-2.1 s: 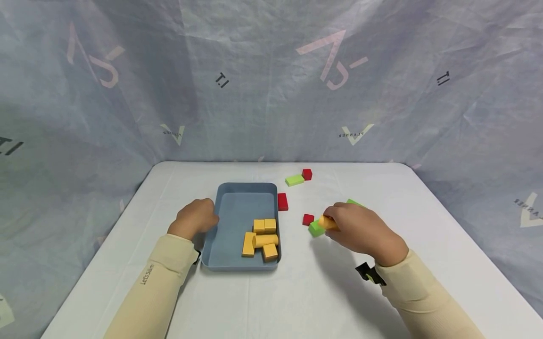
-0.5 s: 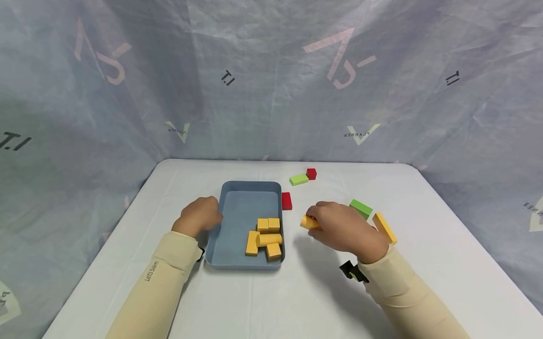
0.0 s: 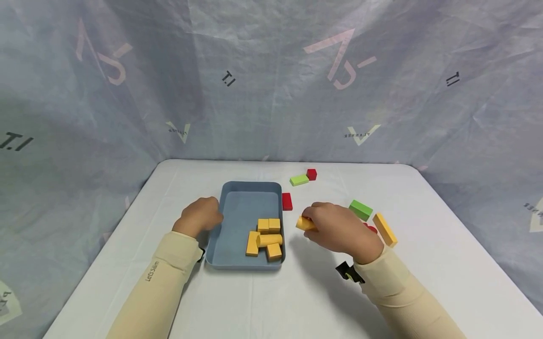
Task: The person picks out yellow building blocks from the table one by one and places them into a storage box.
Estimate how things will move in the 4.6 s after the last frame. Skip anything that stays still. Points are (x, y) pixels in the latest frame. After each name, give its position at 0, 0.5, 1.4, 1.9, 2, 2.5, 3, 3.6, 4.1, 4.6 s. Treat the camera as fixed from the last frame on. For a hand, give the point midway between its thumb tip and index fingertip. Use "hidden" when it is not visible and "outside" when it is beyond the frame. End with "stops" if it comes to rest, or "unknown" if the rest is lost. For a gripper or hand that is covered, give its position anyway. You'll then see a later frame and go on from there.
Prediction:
yellow cylinder block: (307, 224) (303, 225) (297, 224) (291, 221) (289, 221) (284, 222) (278, 225) (271, 231) (269, 235) (263, 243)
right hand: (307, 231) (303, 230) (296, 230) (290, 227) (289, 227) (282, 227) (277, 232) (271, 237) (269, 239) (262, 247)

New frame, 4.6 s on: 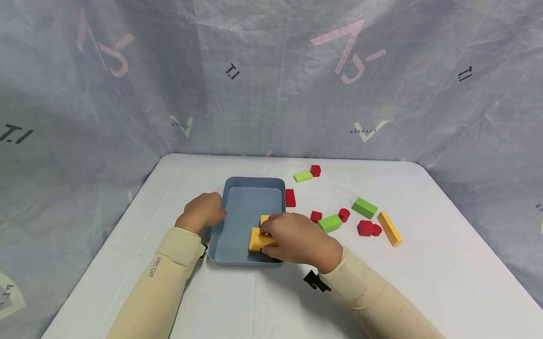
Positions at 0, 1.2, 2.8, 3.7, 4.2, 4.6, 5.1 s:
yellow cylinder block: (266, 241) (263, 248) hidden (266, 257) stops

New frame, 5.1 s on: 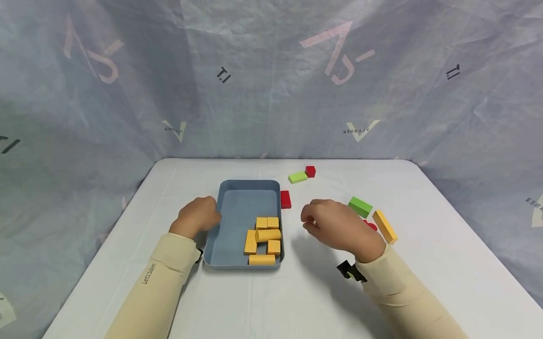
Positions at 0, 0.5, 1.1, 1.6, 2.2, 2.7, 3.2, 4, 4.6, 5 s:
right hand: (307, 226) (315, 225) (328, 220) (336, 218) (346, 214) (353, 211) (359, 211) (360, 212) (365, 213) (366, 214)

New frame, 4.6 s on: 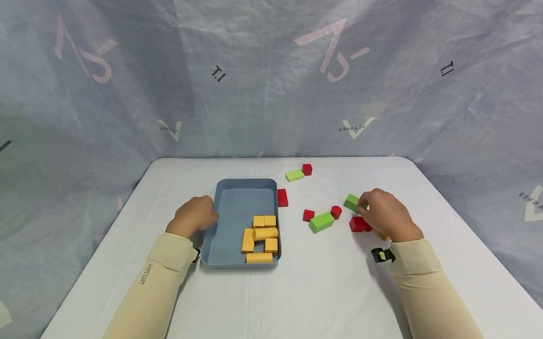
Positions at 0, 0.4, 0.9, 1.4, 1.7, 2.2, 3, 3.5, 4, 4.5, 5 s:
long yellow block: (384, 234) (384, 234) (384, 234) (384, 234) (384, 234) (383, 228) (385, 227) (385, 219) (380, 200) (377, 196) (371, 196)
right hand: (361, 211) (363, 211) (366, 212) (373, 211) (375, 211) (380, 216) (384, 224) (385, 219) (383, 207) (378, 202) (374, 201)

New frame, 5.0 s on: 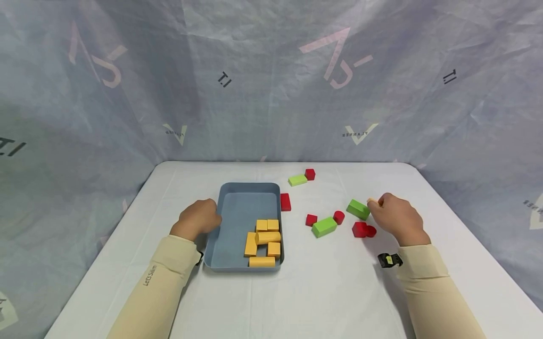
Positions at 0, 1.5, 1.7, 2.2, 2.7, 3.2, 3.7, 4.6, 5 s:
long yellow block: (374, 201) (364, 198) (363, 197) (356, 195) (350, 194) (342, 192) (335, 192) (321, 193) (314, 195)
right hand: (376, 206) (368, 202) (367, 201) (362, 198) (355, 197) (347, 195) (338, 194) (323, 196) (315, 197)

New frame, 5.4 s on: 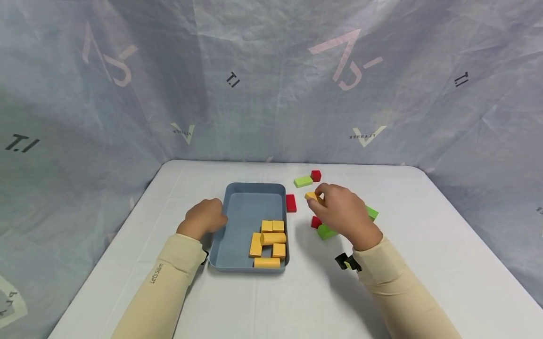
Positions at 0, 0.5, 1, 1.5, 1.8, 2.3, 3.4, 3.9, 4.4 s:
long yellow block: (313, 198) (303, 198) (295, 199) (289, 201) (285, 204) (280, 209) (272, 223) stops
right hand: (314, 201) (303, 201) (296, 201) (288, 204) (284, 207) (279, 212) (270, 222) stops

